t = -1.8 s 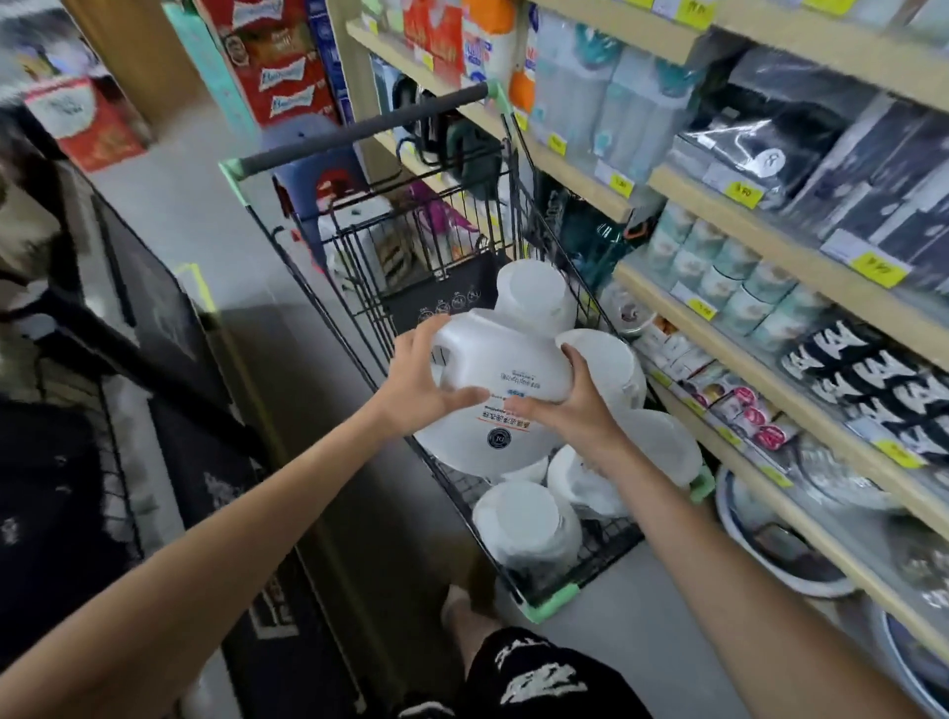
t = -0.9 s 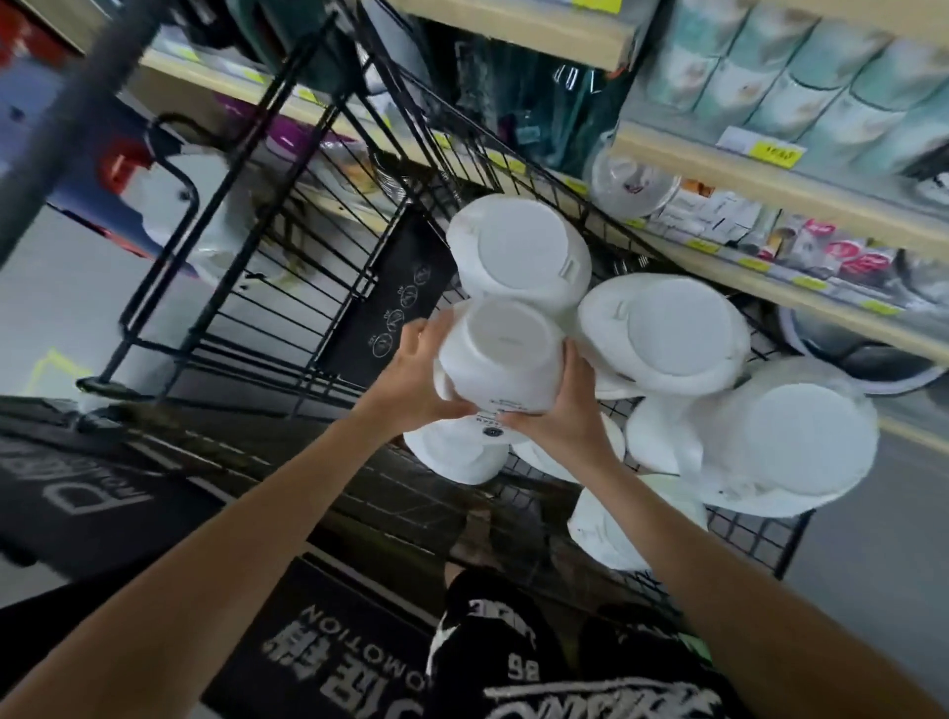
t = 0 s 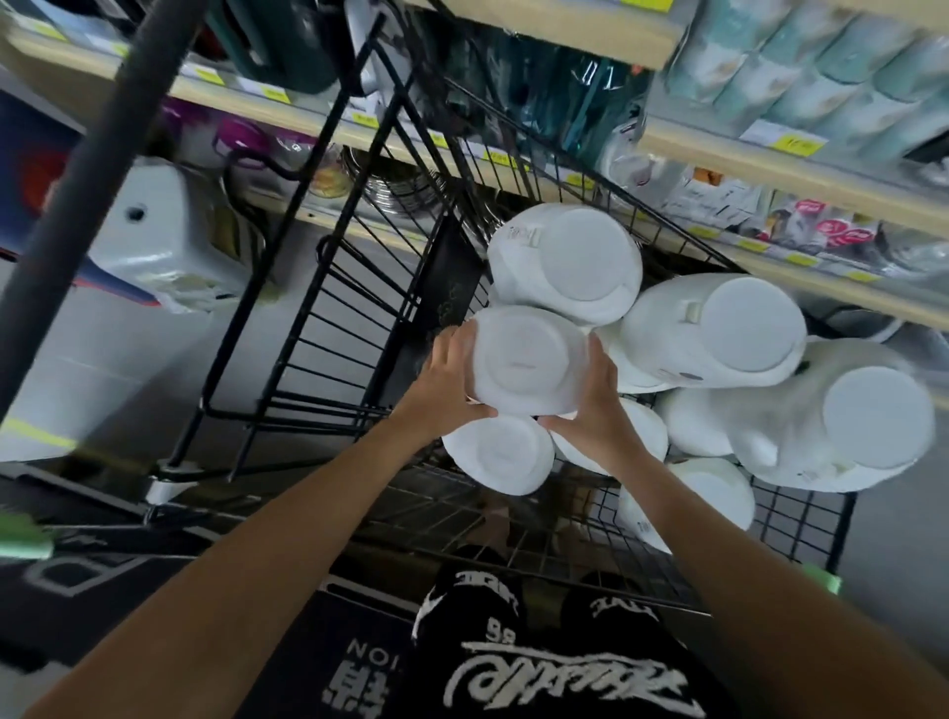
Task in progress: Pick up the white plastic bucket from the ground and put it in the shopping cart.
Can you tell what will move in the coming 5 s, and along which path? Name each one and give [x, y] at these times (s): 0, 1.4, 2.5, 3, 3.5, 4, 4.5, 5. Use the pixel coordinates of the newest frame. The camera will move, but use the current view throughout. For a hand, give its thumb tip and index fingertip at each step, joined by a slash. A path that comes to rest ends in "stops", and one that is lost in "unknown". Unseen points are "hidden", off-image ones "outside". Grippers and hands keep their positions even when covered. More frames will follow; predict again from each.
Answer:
white plastic detergent jug: [526, 362] [825, 531] hidden hidden hidden hidden hidden hidden
left hand: [498, 411]/[472, 317] outside outside outside outside outside outside outside
right hand: [536, 414]/[586, 333] outside outside outside outside outside outside outside

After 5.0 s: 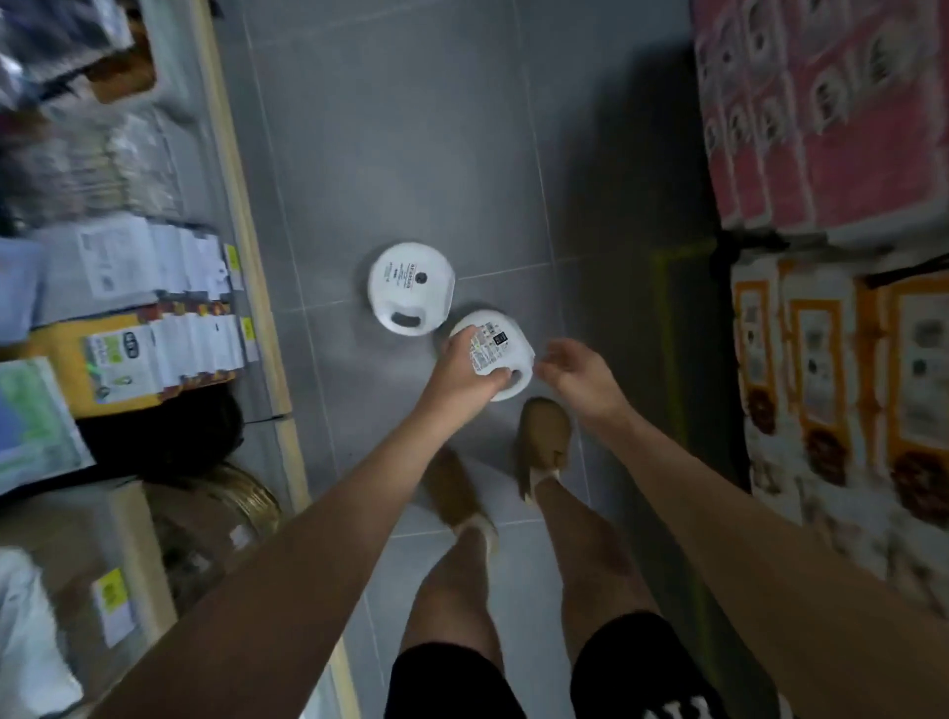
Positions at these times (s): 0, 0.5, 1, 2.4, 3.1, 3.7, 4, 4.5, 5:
left hand: [515, 373]/[486, 340] [494, 343]/[478, 305] [486, 349]/[480, 308] unknown
right hand: [536, 366]/[544, 344] [504, 352]/[541, 342] [497, 362]/[537, 353] unknown

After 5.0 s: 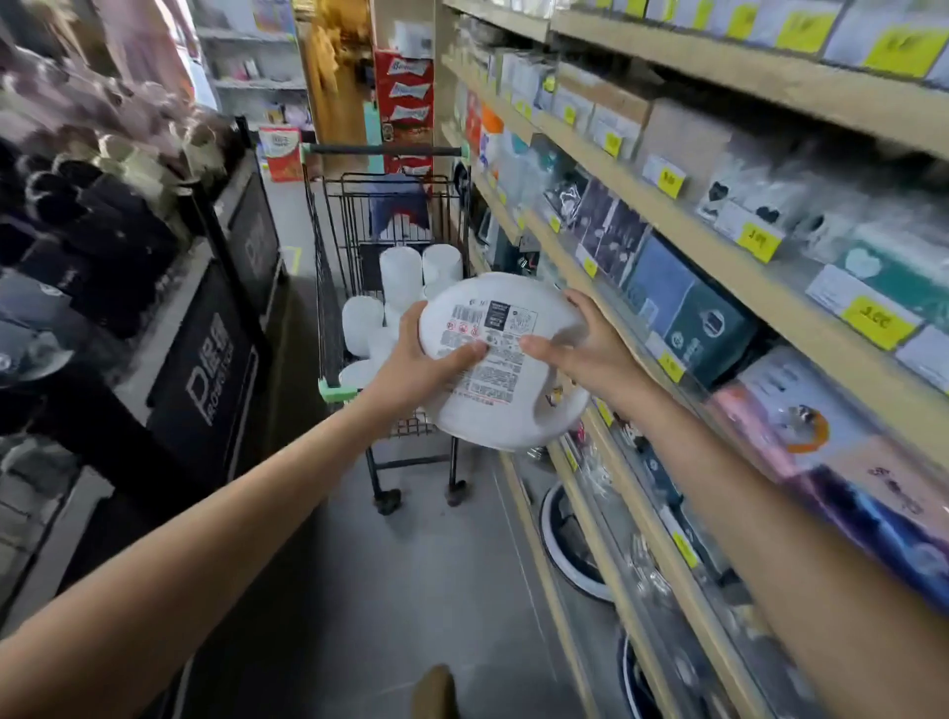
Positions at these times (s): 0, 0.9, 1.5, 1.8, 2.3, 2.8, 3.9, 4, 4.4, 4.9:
white plastic detergent jug: [501, 360] [448, 210] [384, 233] [372, 256] [378, 277] [386, 283] [377, 281] [377, 281] hidden hidden
left hand: [482, 345]/[441, 305] [437, 219]/[413, 202] [376, 246]/[373, 218] [372, 254]/[378, 249] [382, 272]/[387, 273] [391, 279]/[395, 281] [501, 377]/[527, 374] [527, 427]/[555, 425] outside unknown
right hand: [512, 339]/[543, 294] [452, 203]/[470, 196] [394, 240]/[417, 231] [373, 266]/[410, 259] [362, 294]/[400, 282] [369, 300]/[410, 289] [499, 423]/[524, 422] [529, 487]/[548, 487] outside unknown

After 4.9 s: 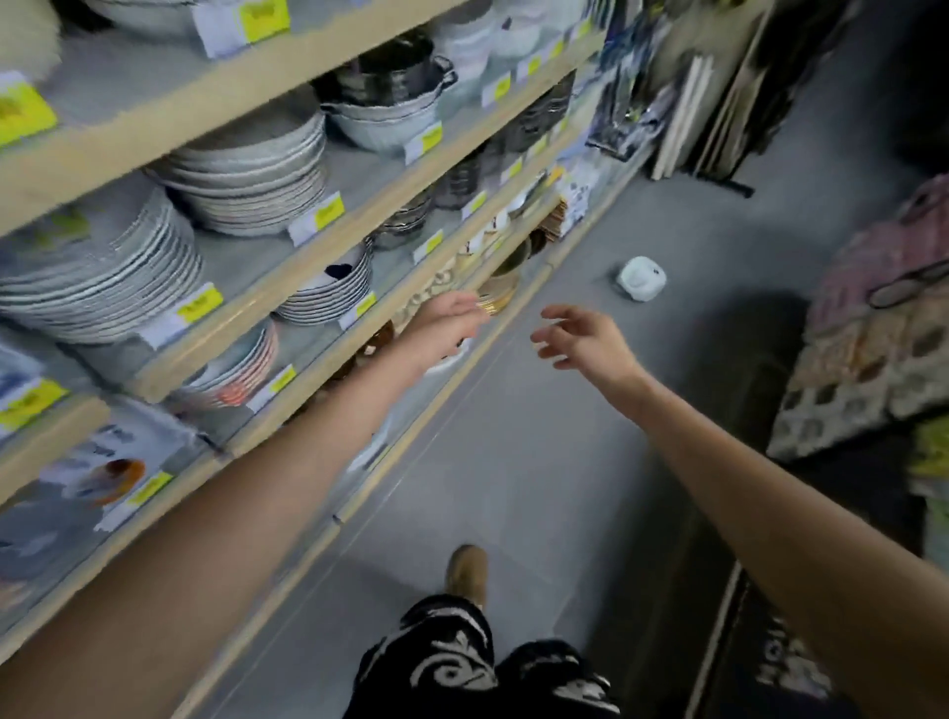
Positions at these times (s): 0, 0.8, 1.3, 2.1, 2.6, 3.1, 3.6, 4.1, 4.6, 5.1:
white plastic detergent jug: [642, 279] [642, 279] [642, 279] [642, 279] [642, 279] [646, 279] [655, 250] [693, 135] [696, 39] [661, 84]
left hand: [487, 308]/[483, 294] [758, 152]/[744, 155] [762, 117]/[745, 122] [731, 129]/[707, 149] [670, 221]/[650, 228] [647, 265]/[619, 274] [656, 235]/[629, 244] [699, 116]/[657, 133] [715, 15]/[664, 35] [704, 42]/[652, 80]
right hand: [543, 331]/[539, 318] [787, 160]/[785, 155] [792, 126]/[788, 123] [737, 136]/[732, 140] [677, 218]/[675, 219] [645, 266]/[643, 264] [656, 239]/[654, 234] [696, 119]/[688, 117] [693, 25]/[673, 10] [658, 67]/[616, 42]

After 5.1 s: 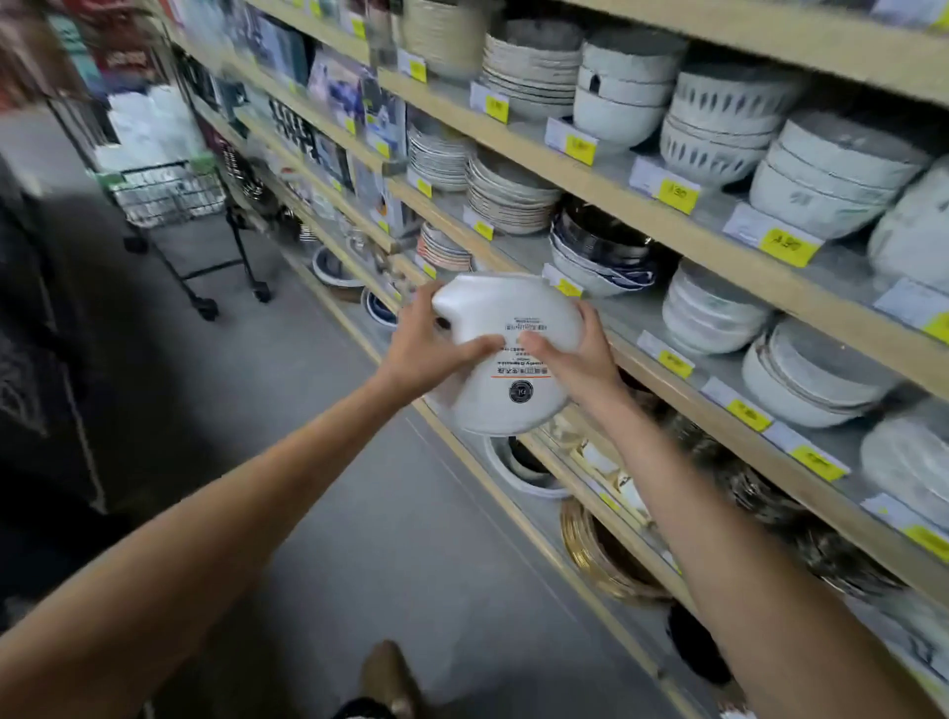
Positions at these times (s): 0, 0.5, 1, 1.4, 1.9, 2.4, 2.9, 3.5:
white plastic detergent jug: [504, 353] [314, 242] [221, 171] [155, 143] [109, 113] [96, 110] [104, 111] [109, 139]
left hand: [503, 340]/[455, 290] [298, 218]/[262, 195] [206, 145]/[161, 136] [141, 117]/[97, 117] [96, 96]/[65, 82] [81, 95]/[66, 76] [83, 111]/[91, 88] [81, 140]/[109, 122]
right hand: [517, 339]/[555, 305] [314, 223]/[348, 198] [214, 145]/[237, 131] [146, 112]/[165, 112] [99, 87]/[130, 84] [100, 106]/[123, 99] [95, 114]/[127, 98] [84, 142]/[130, 133]

